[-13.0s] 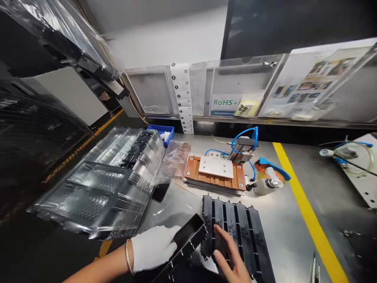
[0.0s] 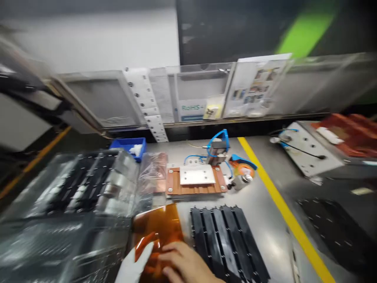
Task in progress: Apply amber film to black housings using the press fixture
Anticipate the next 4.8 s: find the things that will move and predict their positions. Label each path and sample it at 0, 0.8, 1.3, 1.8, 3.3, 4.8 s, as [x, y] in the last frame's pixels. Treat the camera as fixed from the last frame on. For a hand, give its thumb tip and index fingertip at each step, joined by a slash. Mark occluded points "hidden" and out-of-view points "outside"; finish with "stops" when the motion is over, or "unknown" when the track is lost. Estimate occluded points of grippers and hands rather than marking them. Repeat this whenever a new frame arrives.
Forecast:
single amber film sheet: [158, 232] [154, 255] [178, 232] [246, 200] [197, 179] [194, 175]
stack of amber film sheets: [157, 245] [161, 252] [164, 257] [147, 261] [162, 224] [162, 224]
left hand: [157, 240]/[156, 239] [171, 256]/[174, 264] [169, 263]/[161, 279] [137, 241]/[140, 243] [181, 178]/[178, 182] [181, 174]/[178, 178]
right hand: [169, 262]/[159, 250] [165, 249]/[163, 251] [183, 227]/[182, 230] [252, 197]/[254, 199] [211, 173]/[216, 181] [228, 182]/[229, 183]

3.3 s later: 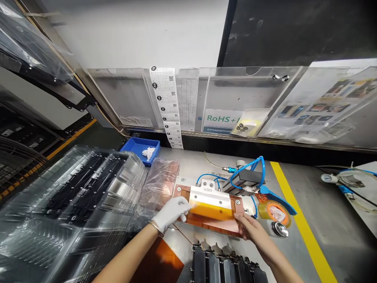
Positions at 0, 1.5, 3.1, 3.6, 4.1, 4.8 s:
black plastic housing: [199, 266] [199, 266] [204, 223] [207, 203] [207, 201] [207, 200]
single amber film sheet: [212, 215] [210, 207] [210, 208] hidden hidden hidden
left hand: [191, 206]/[187, 211] [192, 199]/[188, 202] [206, 246]/[197, 236] [209, 225]/[212, 224] [219, 228]/[222, 211] [187, 203]/[186, 198]
right hand: [233, 213]/[238, 225] [256, 231]/[255, 230] unknown

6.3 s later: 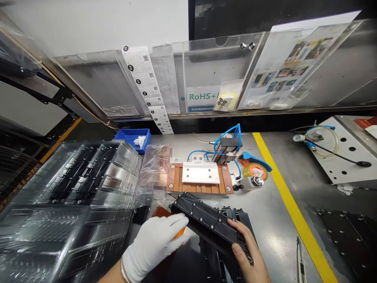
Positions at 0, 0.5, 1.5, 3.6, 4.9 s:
black plastic housing: [209, 226] [201, 227] [186, 234] [193, 233] [175, 253]
left hand: [180, 231]/[183, 227] [194, 237]/[201, 233] [191, 232]/[198, 227] [173, 230]/[177, 233] [170, 234]/[175, 228]
right hand: [234, 242]/[228, 222] [221, 234]/[217, 224] [210, 235]/[204, 228] [214, 235]/[210, 225] [187, 222]/[184, 222]

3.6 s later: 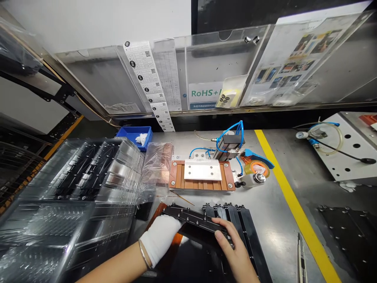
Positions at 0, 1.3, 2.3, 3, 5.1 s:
black plastic housing: [196, 228] [178, 247] [178, 252] [178, 252] [171, 275]
left hand: [176, 225]/[179, 228] [172, 229]/[177, 223] [181, 237]/[176, 226] [181, 237]/[175, 225] unknown
right hand: [216, 230]/[212, 220] [189, 217]/[186, 218] [192, 223]/[188, 224] [193, 223]/[188, 224] [200, 245]/[190, 238]

